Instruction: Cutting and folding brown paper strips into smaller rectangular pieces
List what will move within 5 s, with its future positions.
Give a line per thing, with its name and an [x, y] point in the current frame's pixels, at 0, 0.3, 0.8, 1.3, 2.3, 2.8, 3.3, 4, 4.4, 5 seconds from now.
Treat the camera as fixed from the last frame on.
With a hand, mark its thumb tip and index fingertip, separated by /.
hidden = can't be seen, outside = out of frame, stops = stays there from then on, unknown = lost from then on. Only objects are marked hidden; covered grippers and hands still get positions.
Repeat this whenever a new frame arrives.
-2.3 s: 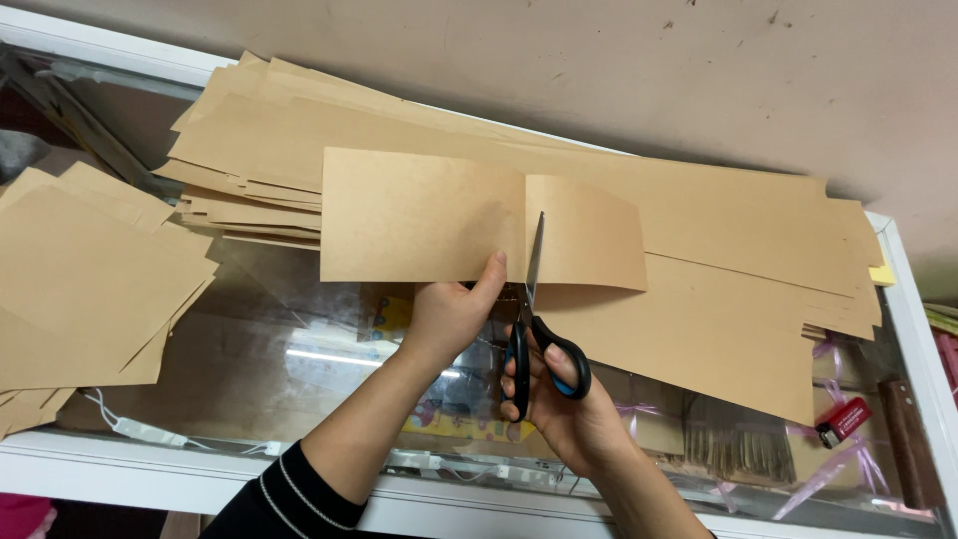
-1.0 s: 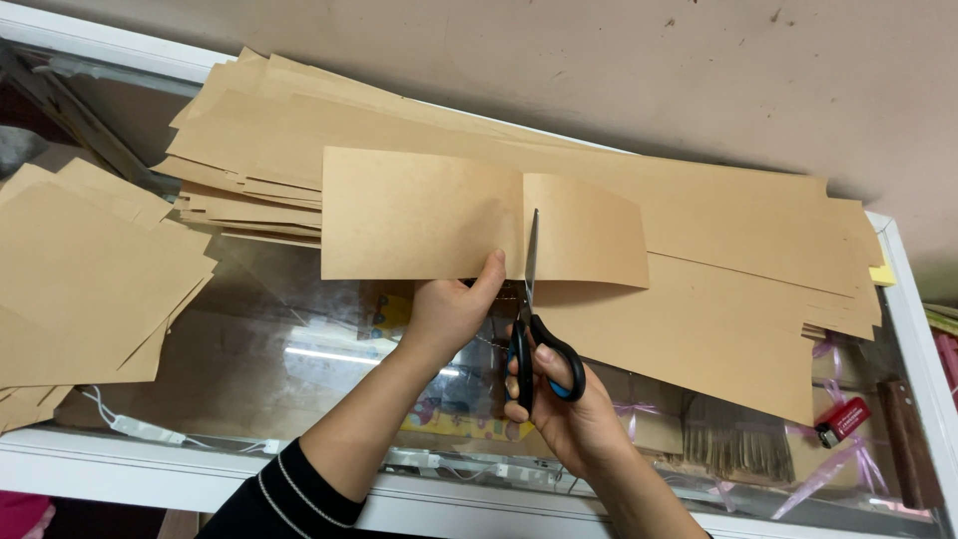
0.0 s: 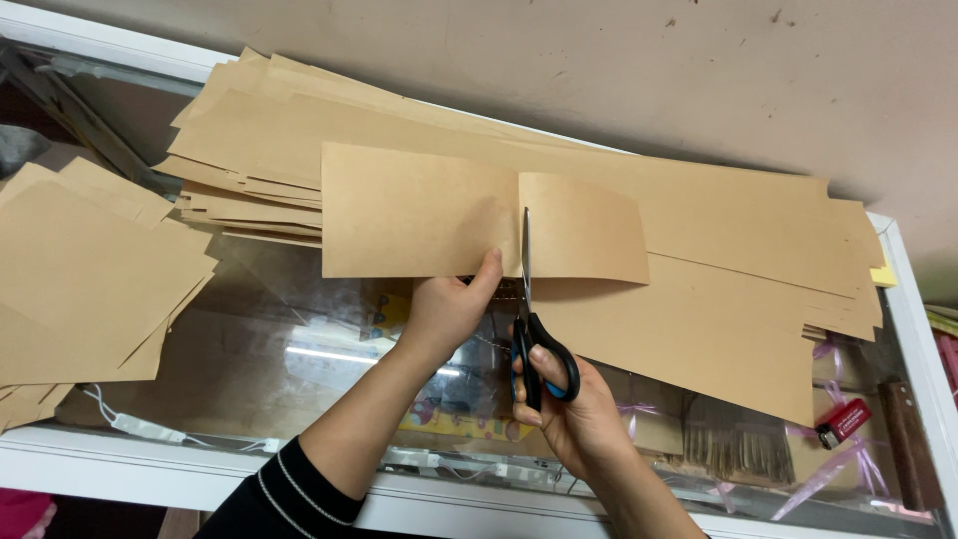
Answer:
brown paper piece: [424, 214] [422, 212] [420, 211] [420, 210] [424, 226] [445, 217] [452, 224] stops
brown paper piece: [585, 231] [585, 230] [584, 229] [583, 231] [577, 228] [611, 280] stops
left hand: [495, 260]/[493, 267] [491, 259]/[491, 293] [489, 259]/[488, 290] [489, 258]/[484, 298] [493, 245]/[498, 262] [519, 275]/[518, 291] [520, 274]/[527, 288] [523, 277]/[526, 299] stops
right hand: [538, 351]/[516, 345] [537, 352]/[520, 354] [537, 352]/[520, 349] [536, 351]/[525, 367] [531, 356]/[518, 358] [560, 341]/[530, 327] [560, 340]/[532, 328] [561, 338]/[533, 338] [560, 338]/[533, 341] [556, 339]/[530, 350]

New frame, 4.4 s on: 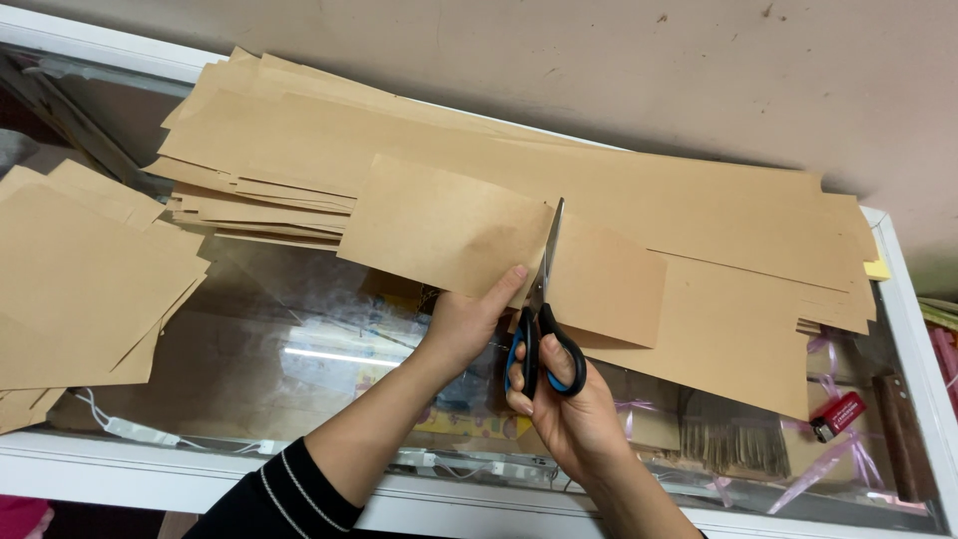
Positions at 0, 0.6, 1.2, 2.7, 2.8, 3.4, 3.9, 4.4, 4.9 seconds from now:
black and blue scissors: [537, 307] [538, 307] [538, 307] [566, 304] [584, 303] [593, 345] [599, 352] [614, 363] [613, 351]
brown paper piece: [443, 231] [443, 231] [442, 229] [437, 213] [428, 221] [338, 203] [187, 330] [203, 260] [203, 260]
brown paper piece: [605, 284] [605, 283] [604, 283] [614, 275] [614, 275] [614, 275] [614, 275] [618, 309] [245, 261]
left hand: [515, 275]/[520, 295] [513, 275]/[519, 295] [513, 274]/[517, 289] [514, 248]/[510, 243] [508, 249]/[506, 247] [436, 226]/[419, 225] [234, 322]/[110, 327] [569, 310]/[527, 308] [170, 315]/[133, 318]
right hand: [553, 336]/[527, 340] [550, 337]/[524, 349] [549, 335]/[525, 349] [596, 333]/[550, 309] [613, 331]/[568, 304] [651, 384]/[568, 346] [644, 396]/[573, 350] [645, 418]/[584, 361] [637, 397]/[578, 345]

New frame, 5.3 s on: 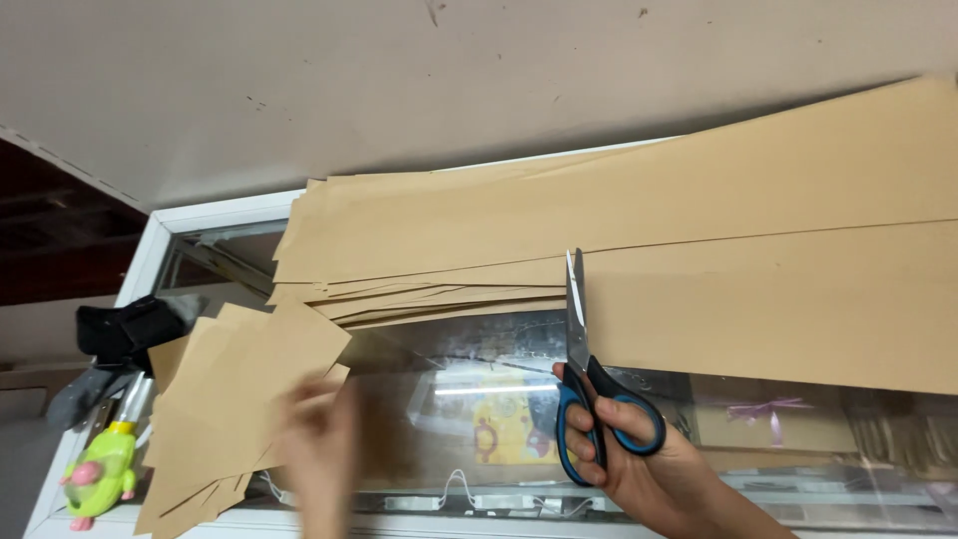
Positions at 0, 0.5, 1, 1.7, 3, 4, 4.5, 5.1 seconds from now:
black and blue scissors: [581, 367] [596, 350] [590, 361] [707, 313] [730, 312] stops
brown paper strip: [763, 322] [777, 318] [532, 363] [557, 388] [564, 374] [568, 374] [569, 380] [565, 382]
left hand: [320, 397]/[321, 383] [582, 330]/[571, 338] [368, 359]/[368, 358] [481, 398]/[487, 357] [628, 468]/[637, 428] [647, 474]/[642, 426] [625, 470]/[634, 421] [629, 464]/[633, 420]
right hand: [601, 400]/[558, 373] [618, 384]/[581, 359] [610, 398]/[567, 366] [728, 376]/[743, 314] [647, 465]/[671, 393] [650, 462]/[671, 397] [651, 456]/[672, 388] [650, 456]/[671, 385]

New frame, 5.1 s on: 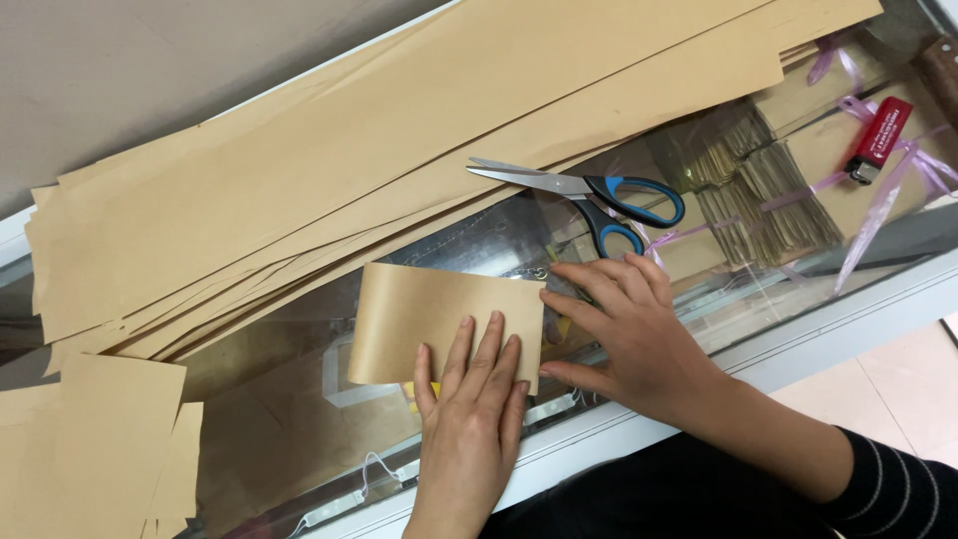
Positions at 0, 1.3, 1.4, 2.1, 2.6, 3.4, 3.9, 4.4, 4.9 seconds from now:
red lighter: [879, 139] [879, 139] [879, 139] [879, 139] [879, 139] [857, 128] [531, 350] [491, 358] [455, 277]
brown paper strip: [445, 328] [446, 333] [446, 332] [458, 332] [477, 347] [570, 302] [544, 294] [536, 305] [530, 317]
left hand: [526, 390]/[519, 344] [525, 393]/[523, 345] [524, 393]/[523, 345] [431, 336]/[385, 277] [396, 383]/[388, 325] [531, 376]/[473, 301] [515, 371]/[458, 292] [507, 372]/[449, 296] [512, 374]/[418, 279]
right hand: [544, 373]/[544, 293] [542, 376]/[537, 295] [541, 381]/[529, 313] [541, 364]/[532, 335] [574, 346]/[560, 323] [853, 156]/[879, 117] [551, 374]/[527, 348] [511, 373]/[479, 358] [460, 297]/[447, 287]

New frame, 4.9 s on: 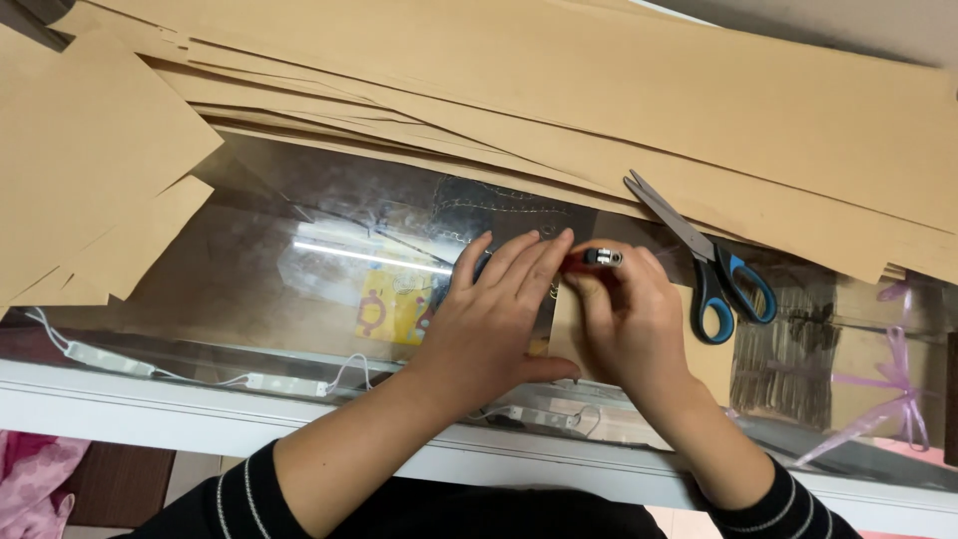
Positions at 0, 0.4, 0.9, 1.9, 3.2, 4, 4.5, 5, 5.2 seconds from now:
red lighter: [596, 258] [591, 269] [578, 346] [580, 343] [585, 320] [572, 375] [607, 336] [587, 304] [600, 252]
left hand: [569, 373]/[562, 235] [577, 375]/[552, 230] [570, 374]/[559, 232] [570, 385]/[557, 232] [562, 412]/[562, 268] [561, 404]/[561, 258] [570, 402]/[560, 257] [576, 383]/[559, 252] [571, 385]/[561, 244]
right hand: [576, 276]/[577, 260] [573, 288]/[573, 267] [572, 358]/[563, 332] [573, 356]/[561, 333] [572, 337]/[562, 312] [568, 393]/[552, 364] [587, 364]/[586, 342] [567, 322]/[565, 304] [583, 276]/[581, 258]

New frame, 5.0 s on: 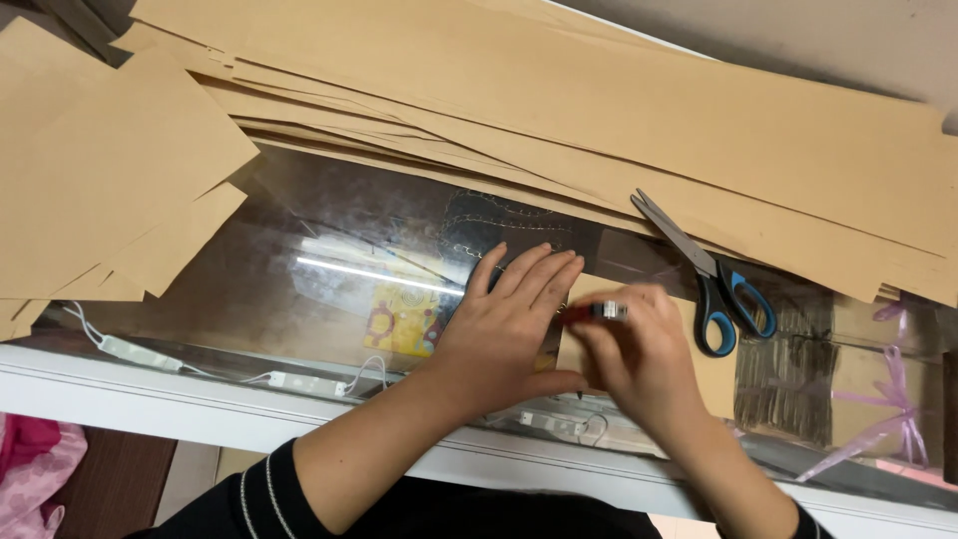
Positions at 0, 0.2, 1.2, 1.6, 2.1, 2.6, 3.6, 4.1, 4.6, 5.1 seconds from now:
black and blue scissors: [709, 268] [709, 268] [709, 268] [709, 268] [709, 268] [709, 268] [709, 268] [800, 312] [780, 421] [593, 345]
red lighter: [599, 311] [613, 265] [743, 269] [729, 272] stops
brown paper strip: [648, 344] [652, 346] [629, 357] [614, 354] [619, 357] [647, 391] [571, 210] [502, 168] [489, 156] [469, 135]
left hand: [587, 387]/[573, 262] [581, 389]/[575, 255] [542, 393]/[554, 304] [535, 391]/[544, 303] [536, 395]/[545, 304] [589, 470]/[561, 284] [573, 225]/[568, 253] [517, 186]/[523, 200] [501, 178]/[508, 213] [492, 157]/[495, 174]
right hand: [579, 329]/[577, 311] [594, 286]/[593, 269] [709, 279]/[737, 262] [688, 361]/[718, 331] [684, 375]/[719, 338] [720, 381]/[698, 348] [841, 336]/[844, 308] [803, 363]/[811, 326] [797, 485]/[783, 423] [615, 378]/[564, 340]

